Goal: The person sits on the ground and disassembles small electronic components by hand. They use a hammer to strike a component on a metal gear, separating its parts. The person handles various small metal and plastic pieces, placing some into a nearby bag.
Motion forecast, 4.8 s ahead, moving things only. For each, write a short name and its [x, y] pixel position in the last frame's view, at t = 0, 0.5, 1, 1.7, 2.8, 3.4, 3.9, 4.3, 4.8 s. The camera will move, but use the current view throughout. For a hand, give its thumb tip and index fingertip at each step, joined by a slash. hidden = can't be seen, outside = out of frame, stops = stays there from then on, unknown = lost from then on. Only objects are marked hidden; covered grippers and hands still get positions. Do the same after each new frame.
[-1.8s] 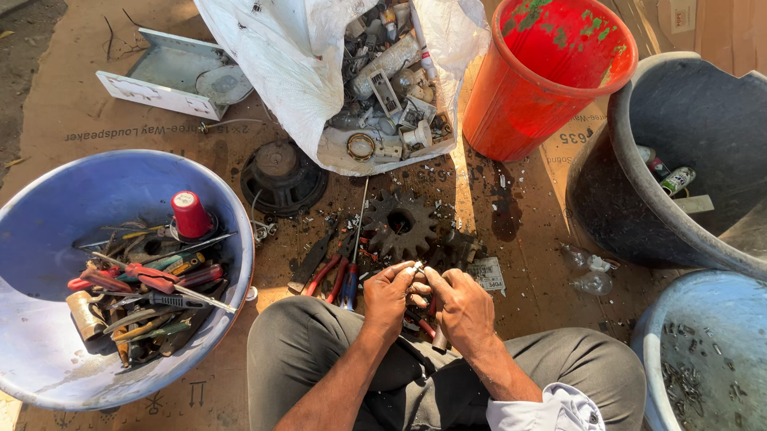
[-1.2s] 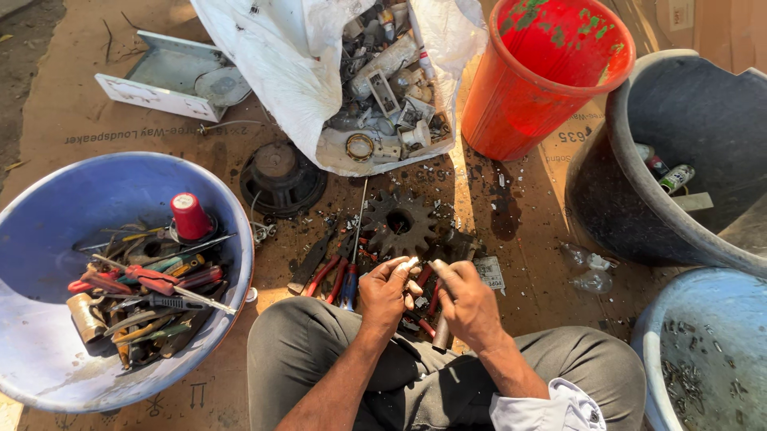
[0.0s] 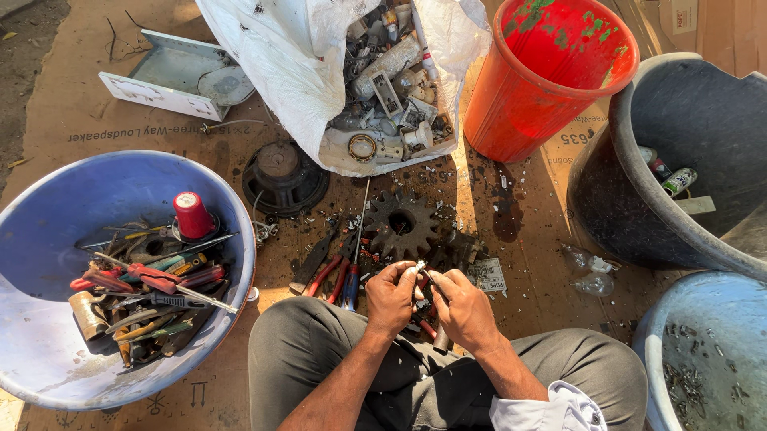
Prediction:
right hand: [432, 290]/[431, 275] [430, 290]/[431, 272] [443, 295]/[429, 283] [436, 291]/[433, 276] [439, 289]/[434, 277] [441, 286]/[431, 281] [446, 289]/[432, 290] [442, 289]/[429, 282] [441, 289]/[429, 279]

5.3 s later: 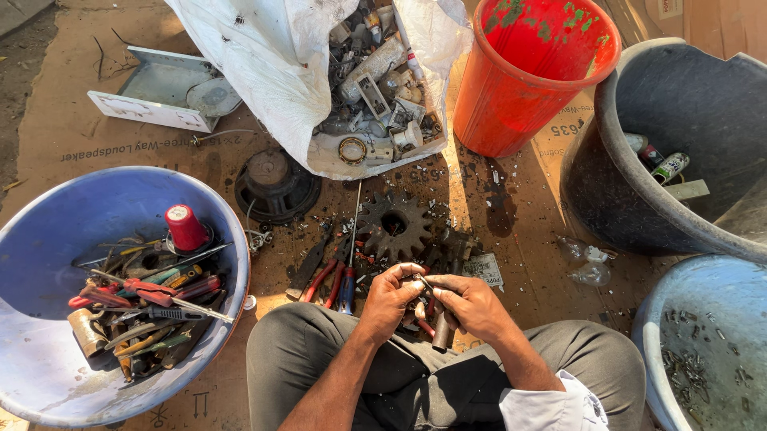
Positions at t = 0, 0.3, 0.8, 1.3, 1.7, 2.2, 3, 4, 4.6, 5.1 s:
small white plastic and metal component: [417, 278] [417, 275] [418, 275] [418, 275] [419, 272] [415, 268] [420, 275] [421, 277] [428, 286] [431, 287]
left hand: [420, 282]/[425, 273] [418, 280]/[422, 269] [420, 280]/[425, 268] [418, 280]/[424, 266] [419, 278]/[425, 264] [416, 273]/[417, 261] [419, 281]/[420, 265] [418, 288]/[427, 282] [424, 288]/[425, 300] [428, 288]/[430, 302]
right hand: [438, 291]/[427, 282] [436, 293]/[429, 278] [433, 290]/[426, 271] [429, 290]/[421, 276] [431, 288]/[422, 276] [431, 289]/[429, 271] [431, 287]/[424, 275] [428, 276]/[425, 274] [433, 290]/[434, 287] [433, 289]/[436, 288]

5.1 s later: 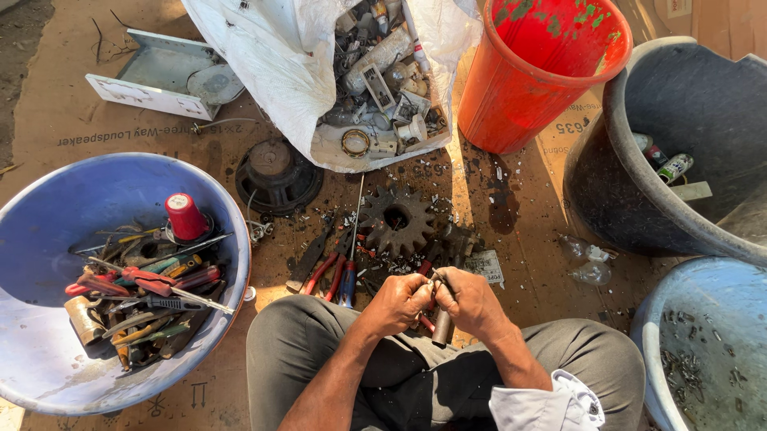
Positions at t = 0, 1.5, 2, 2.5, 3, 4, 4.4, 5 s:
small yellow-handled screwdriver: [443, 284] [451, 281] [448, 277] [446, 283] [453, 272] [435, 293] [449, 294] [446, 280]
small white plastic and metal component: [433, 284] [422, 274] [431, 267] [430, 272] [403, 256] [403, 279] [419, 265] [428, 267]
left hand: [430, 285]/[431, 299] [406, 258]/[420, 258] [428, 273]/[429, 264] [428, 278]/[429, 277] [398, 260]/[404, 246] [374, 246]/[405, 241] [404, 259]/[418, 257] [421, 270]/[425, 262]
right hand: [435, 286]/[438, 285] [428, 281]/[427, 269] [437, 270]/[438, 259] [434, 275]/[436, 268] [435, 268]/[432, 267] [408, 293]/[410, 282] [431, 275]/[426, 271] [434, 272]/[431, 264]

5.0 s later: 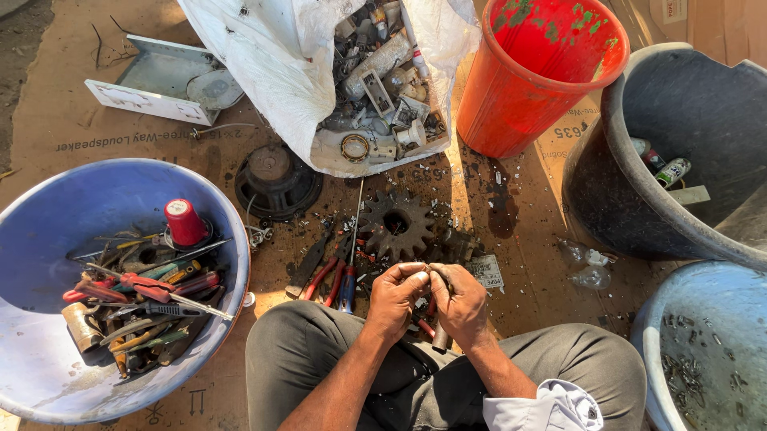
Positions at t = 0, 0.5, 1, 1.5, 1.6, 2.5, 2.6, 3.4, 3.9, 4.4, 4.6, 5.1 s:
small white plastic and metal component: [428, 269] [435, 276] [416, 264] [416, 267] [415, 267] [415, 270] [416, 273] [413, 269] [406, 270] stops
left hand: [421, 273]/[425, 265] [427, 275]/[428, 275] [410, 265]/[419, 254] stops
right hand: [434, 275]/[431, 266] [431, 275]/[438, 271] [440, 279]/[439, 258] [436, 288]/[430, 269] [435, 286]/[430, 268] [441, 288]/[427, 271] [445, 292]/[428, 272] [433, 299]/[428, 270] [440, 291]/[432, 269] [435, 290]/[428, 273] [431, 290]/[423, 275] [440, 279]/[440, 263]

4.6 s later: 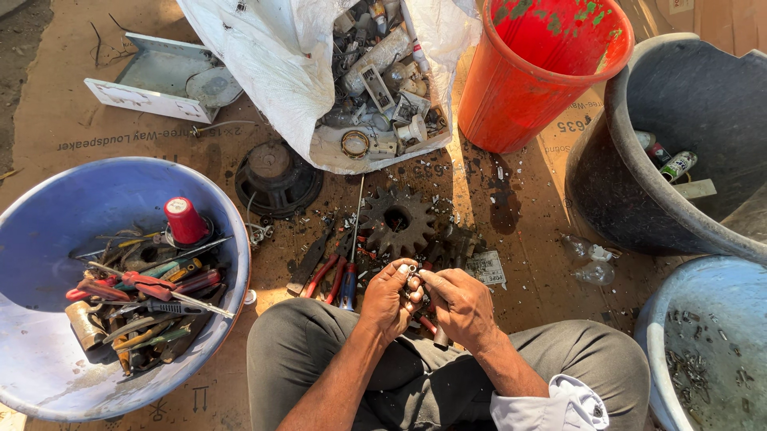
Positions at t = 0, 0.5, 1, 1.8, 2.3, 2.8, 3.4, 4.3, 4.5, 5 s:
small yellow-handled screwdriver: hidden [446, 277] [436, 285] [432, 284] [435, 287] [437, 290] [442, 285] [450, 278] [451, 275] [444, 285]
small white plastic and metal component: [407, 269] [406, 264] [414, 268] [417, 277] [417, 277] [417, 280] [423, 278] [420, 271] [392, 249] hidden
left hand: [404, 264]/[414, 263] [407, 263]/[416, 260] [413, 267]/[419, 259] [417, 277]/[422, 269] [416, 275]/[421, 270] [418, 278]/[423, 275] [414, 274]/[422, 271] [418, 273]/[424, 263] [393, 248]/[396, 246] [265, 185]/[258, 187]
right hand: [431, 288]/[422, 273] [440, 277]/[440, 261] [434, 286]/[432, 268] [441, 292]/[431, 275] [445, 300]/[430, 277] [441, 292]/[430, 281] [432, 286]/[424, 283] [427, 269]/[427, 260] [429, 271]/[429, 252] [414, 281]/[412, 270]

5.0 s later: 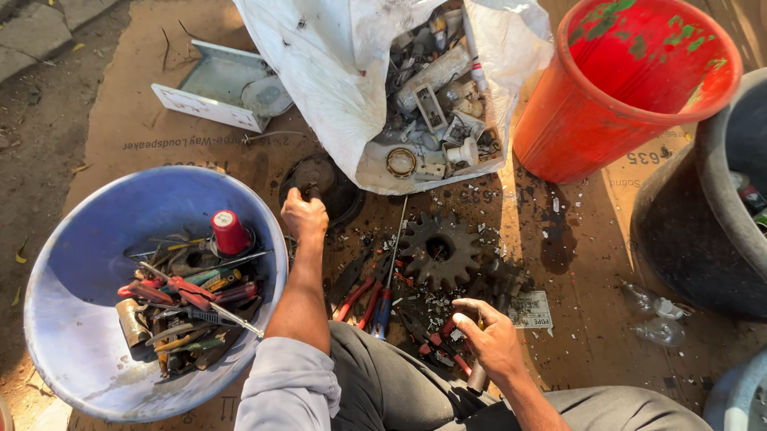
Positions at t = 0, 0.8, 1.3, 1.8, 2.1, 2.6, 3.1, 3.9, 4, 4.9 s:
small yellow-handled screwdriver: [511, 369] [504, 378] outside outside outside [502, 181] [458, 182] [521, 389] [534, 394] [534, 394]
metal hammer: [496, 306] [496, 306] [496, 306] [496, 306] [496, 306] [496, 306] [496, 306] [496, 306] [500, 340] [515, 280]
handful of small metal bits: hidden [385, 239] [504, 333] hidden hidden hidden hidden hidden hidden hidden
small cylindrical metal component: hidden hidden hidden hidden hidden hidden [489, 177] [473, 283] [437, 256] [413, 253]
left hand: [311, 199]/[304, 200] [372, 223]/[388, 219] [420, 270]/[458, 277] [367, 249]/[372, 248] [376, 249]/[382, 247] [430, 256]/[424, 248] [431, 260]/[431, 255] [465, 290]/[472, 277] [436, 271]/[436, 263] [414, 270]/[415, 257]
right hand: [456, 319]/[454, 305] [469, 314]/[458, 292] [526, 310]/[498, 307] outside outside [488, 218]/[492, 217] [471, 174]/[472, 176] [478, 306]/[481, 302] [492, 308]/[502, 297] [500, 302]/[511, 290]

